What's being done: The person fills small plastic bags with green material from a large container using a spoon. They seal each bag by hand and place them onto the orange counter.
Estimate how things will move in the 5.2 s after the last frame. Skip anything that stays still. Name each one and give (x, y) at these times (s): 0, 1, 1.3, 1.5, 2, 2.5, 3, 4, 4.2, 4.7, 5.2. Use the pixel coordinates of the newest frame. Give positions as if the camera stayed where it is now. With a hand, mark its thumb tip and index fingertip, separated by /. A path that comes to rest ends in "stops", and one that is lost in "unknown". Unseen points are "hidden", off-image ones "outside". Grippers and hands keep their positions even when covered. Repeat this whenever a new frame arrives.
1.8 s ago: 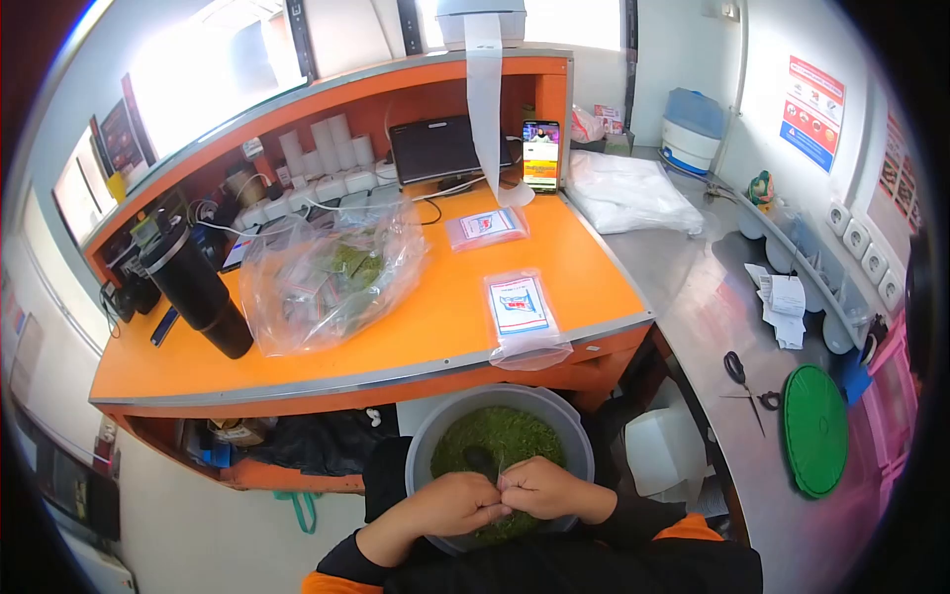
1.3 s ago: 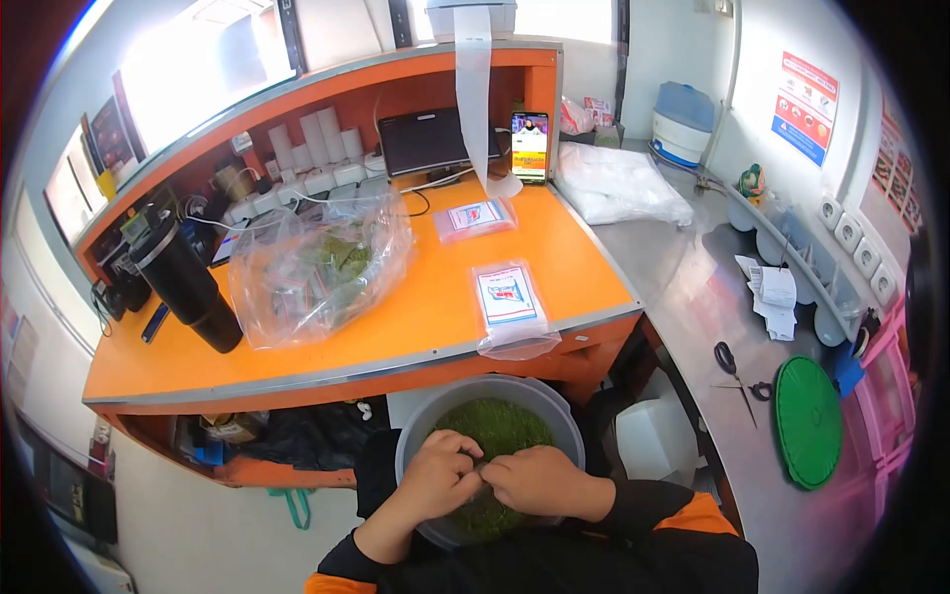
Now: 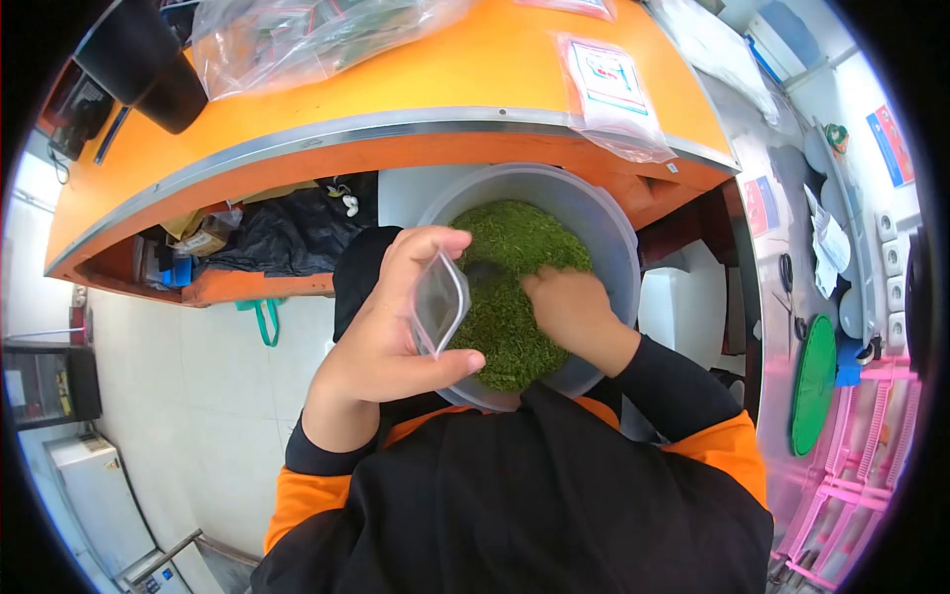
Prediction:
black spoon: (502, 276) (656, 241) (665, 297) (669, 355) stops
small clear zip bag: (439, 304) (505, 266) (517, 267) (516, 274) (555, 295) (465, 164) outside stops
small clear zip bag: hidden hidden hidden hidden hidden hidden hidden hidden (599, 226) (566, 286) (556, 259)
left hand: (472, 363)/(463, 239) (544, 301)/(528, 231) (550, 293)/(527, 213) (568, 309)/(538, 178) (562, 289)/(542, 284) (432, 76)/(436, 77) (455, 71)/outside (559, 259)/(557, 180) (595, 282)/(599, 202) (545, 321)/(537, 308) (554, 302)/(547, 296)
right hand: (541, 302)/(535, 287) (663, 274)/(657, 255) (560, 303)/(561, 284) (574, 298)/(575, 289) (621, 282)/(624, 261) (657, 183)/(656, 159) (630, 153)/(635, 129) (646, 145)/(652, 140) (615, 252)/(621, 229) (570, 305)/(582, 294) (565, 305)/(572, 297)

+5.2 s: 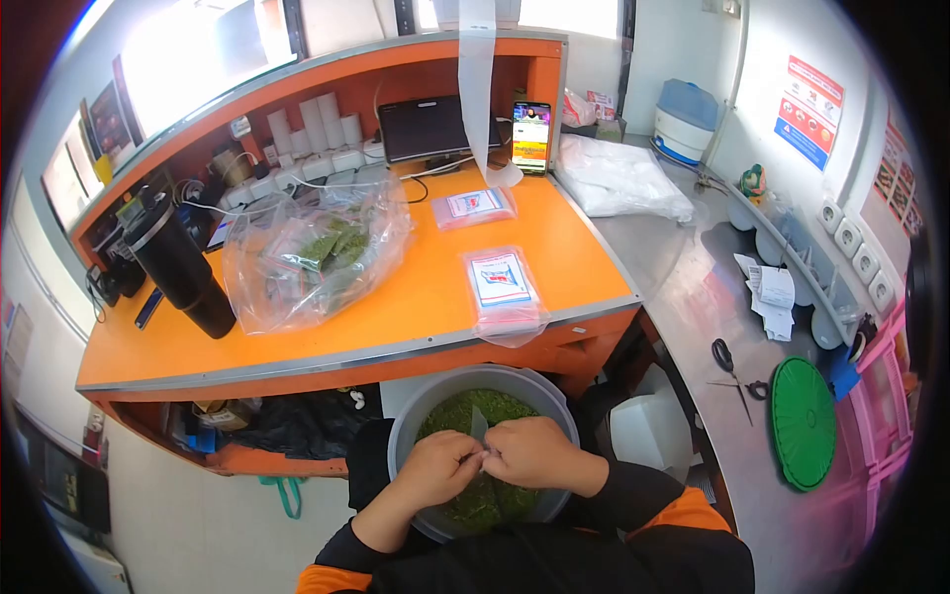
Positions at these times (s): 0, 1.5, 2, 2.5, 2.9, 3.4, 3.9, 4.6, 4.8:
black spoon: (493, 490) (469, 442) (472, 439) (471, 460) (496, 427) (482, 447) (466, 471) stops
small clear zip bag: (479, 431) (380, 451) (368, 456) (410, 445) (469, 444) (465, 435) (494, 450) (480, 452) (459, 425)
left hand: (483, 459)/(479, 456) (344, 447)/(386, 397) (316, 434)/(369, 400) (411, 460)/(398, 399) (476, 461)/(456, 412) (481, 449)/(447, 404) (473, 443)/(468, 443) (476, 445)/(474, 444) (449, 417)/(450, 411)
right hand: (487, 460)/(498, 454) (464, 478)/(474, 466) (509, 443)/(502, 435) (507, 456)/(506, 455) (543, 428)/(542, 419) (480, 455)/(474, 435) (502, 430)/(500, 422) (493, 432)/(487, 419) (524, 365)/(513, 351)

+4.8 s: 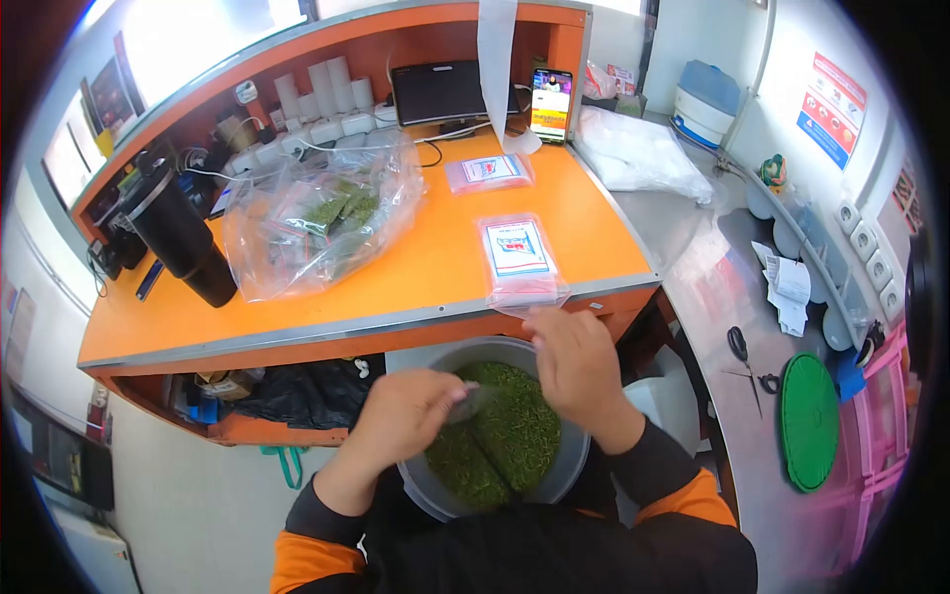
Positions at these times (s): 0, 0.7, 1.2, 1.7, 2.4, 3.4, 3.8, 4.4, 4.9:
black spoon: (482, 450) (482, 450) (482, 450) (482, 450) (482, 450) (482, 450) (482, 450) (456, 437) (460, 417)
small clear zip bag: (469, 401) (325, 217) stops
small clear zip bag: hidden hidden (518, 325) (493, 425) (492, 464) (469, 455) (474, 459) (392, 431) (391, 431)
left hand: (461, 394)/(462, 387) (470, 306)/(447, 246) (510, 372)/(510, 316) (494, 445)/(497, 418) (495, 470)/(484, 462) (470, 441)/(461, 433) (477, 484)/(496, 446) (423, 459)/(397, 390) (422, 458)/(397, 393)
right hand: (542, 340)/(533, 326) (534, 308)/(531, 298) (531, 334)/(538, 326) (516, 430)/(512, 413) (492, 462)/(500, 461) (488, 475)/(488, 465) (486, 485)/(482, 474) (483, 477)/(488, 465) (493, 437)/(485, 425)

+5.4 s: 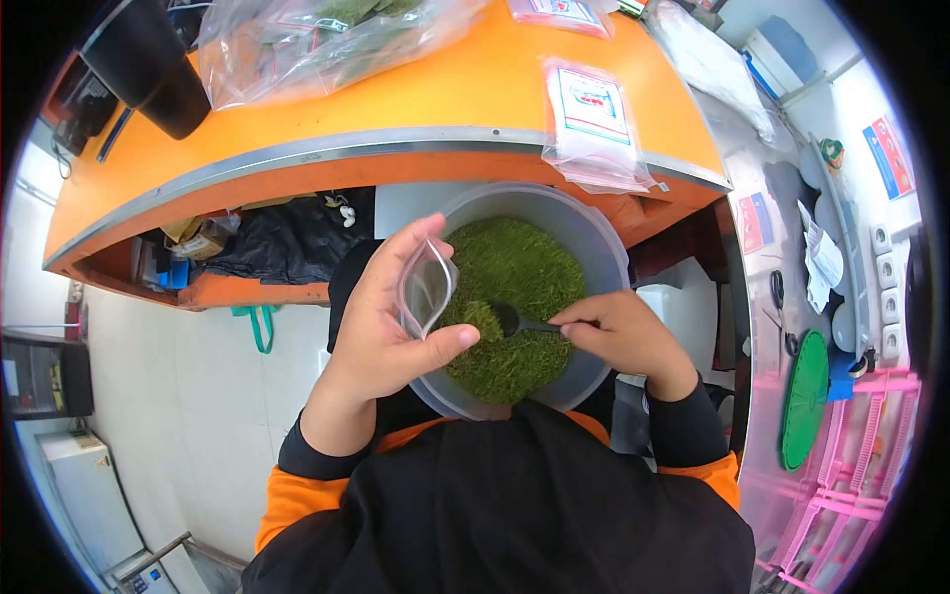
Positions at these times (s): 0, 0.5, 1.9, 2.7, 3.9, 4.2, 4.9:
black spoon: (531, 325) (529, 353) hidden (578, 342) hidden hidden hidden
small clear zip bag: (426, 290) (453, 299) (500, 312) (500, 254) (348, 10) stops
small clear zip bag: hidden hidden hidden hidden (575, 317) (524, 296) (530, 288)
left hand: (472, 338)/(436, 223) (500, 353)/(478, 250) (549, 358)/(548, 243) (505, 216)/(507, 211) (535, 335)/(532, 321) (549, 359)/(534, 351) (515, 309)/(498, 314)
right hand: (572, 328)/(560, 326) (562, 353)/(560, 355) (552, 330)/(546, 319) (647, 229)/(651, 217) (592, 308)/(607, 291) (556, 341)/(555, 341) (561, 335)/(566, 331)

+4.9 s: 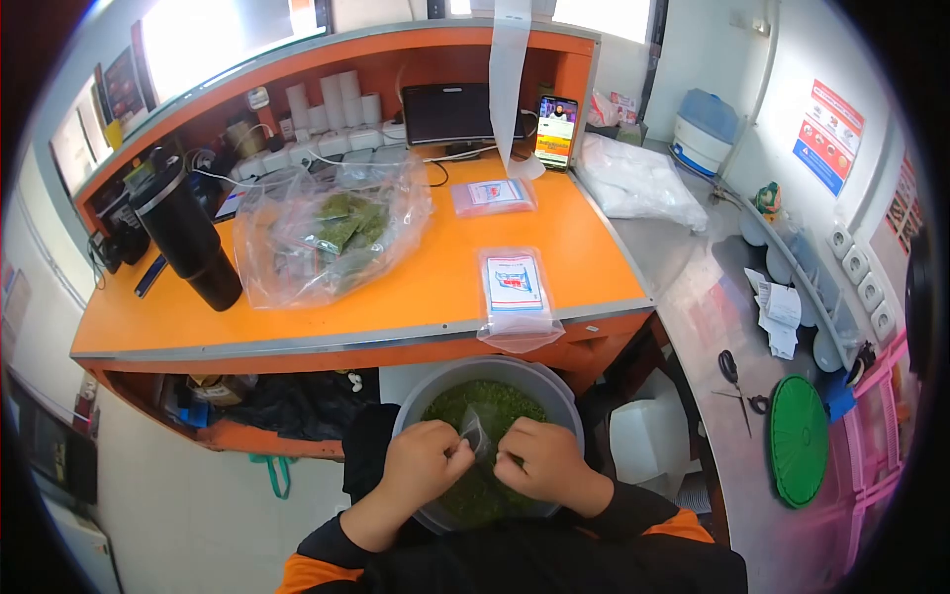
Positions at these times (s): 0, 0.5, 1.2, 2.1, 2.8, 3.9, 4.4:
black spoon: hidden hidden (460, 448) (513, 445) (530, 408) (508, 468) (508, 468)
small clear zip bag: (475, 432) (474, 476) (346, 451) (434, 429) (468, 437) (492, 449) (448, 399)
left hand: (467, 447)/(456, 452) (489, 497)/(500, 453) (334, 478)/(367, 396) (456, 462)/(438, 388) (487, 460)/(468, 411) (479, 447)/(475, 447) (425, 385)/(424, 381)
right hand: (501, 461)/(507, 458) (496, 496)/(490, 489) (492, 474)/(487, 469) (551, 448)/(547, 442) (577, 423)/(577, 412) (512, 437)/(510, 428) (546, 371)/(544, 364)

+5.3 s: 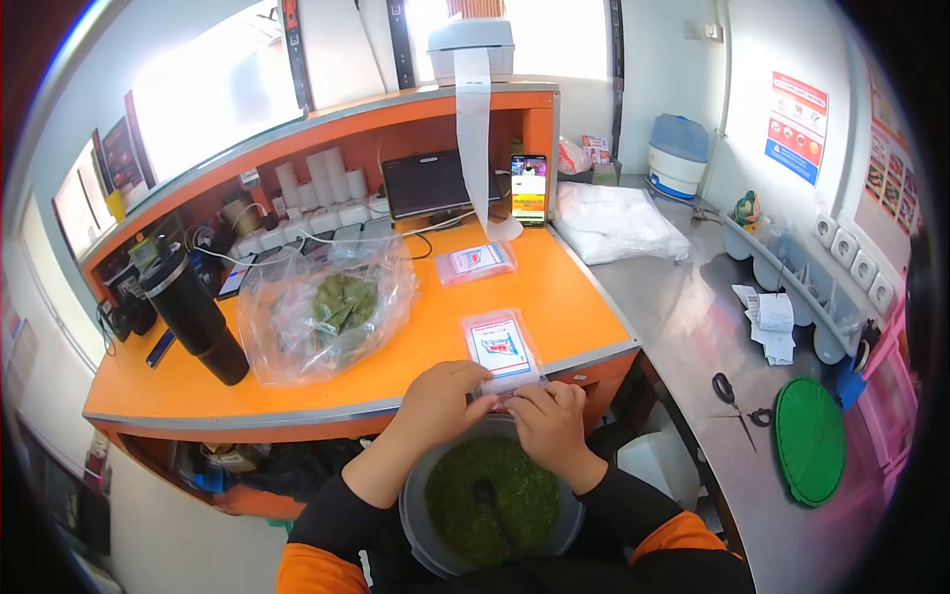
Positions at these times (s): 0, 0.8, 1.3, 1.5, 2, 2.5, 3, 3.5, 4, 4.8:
small clear zip bag: hidden hidden hidden hidden hidden (508, 366) (530, 427) (557, 474) (593, 471) (590, 487)
labeled pack of zip bags: (500, 350) (501, 343) (472, 331) (479, 338) (485, 344) (476, 353) (476, 363) stops
left hand: (490, 402)/(485, 382) (501, 370)/(493, 365) (547, 441)/(543, 378) (572, 539)/(563, 510) outside/(496, 576) outside (233, 588)/outside (178, 505)/(165, 464) outside outside
right hand: (516, 411)/(513, 406) (514, 398)/(512, 382) (509, 372)/(504, 354) (514, 374)/(511, 360) (508, 382)/(511, 375) (535, 345)/(522, 355) (564, 374)/(555, 392) (576, 425)/(574, 441) (613, 424)/(608, 438) (611, 436)/(607, 453)

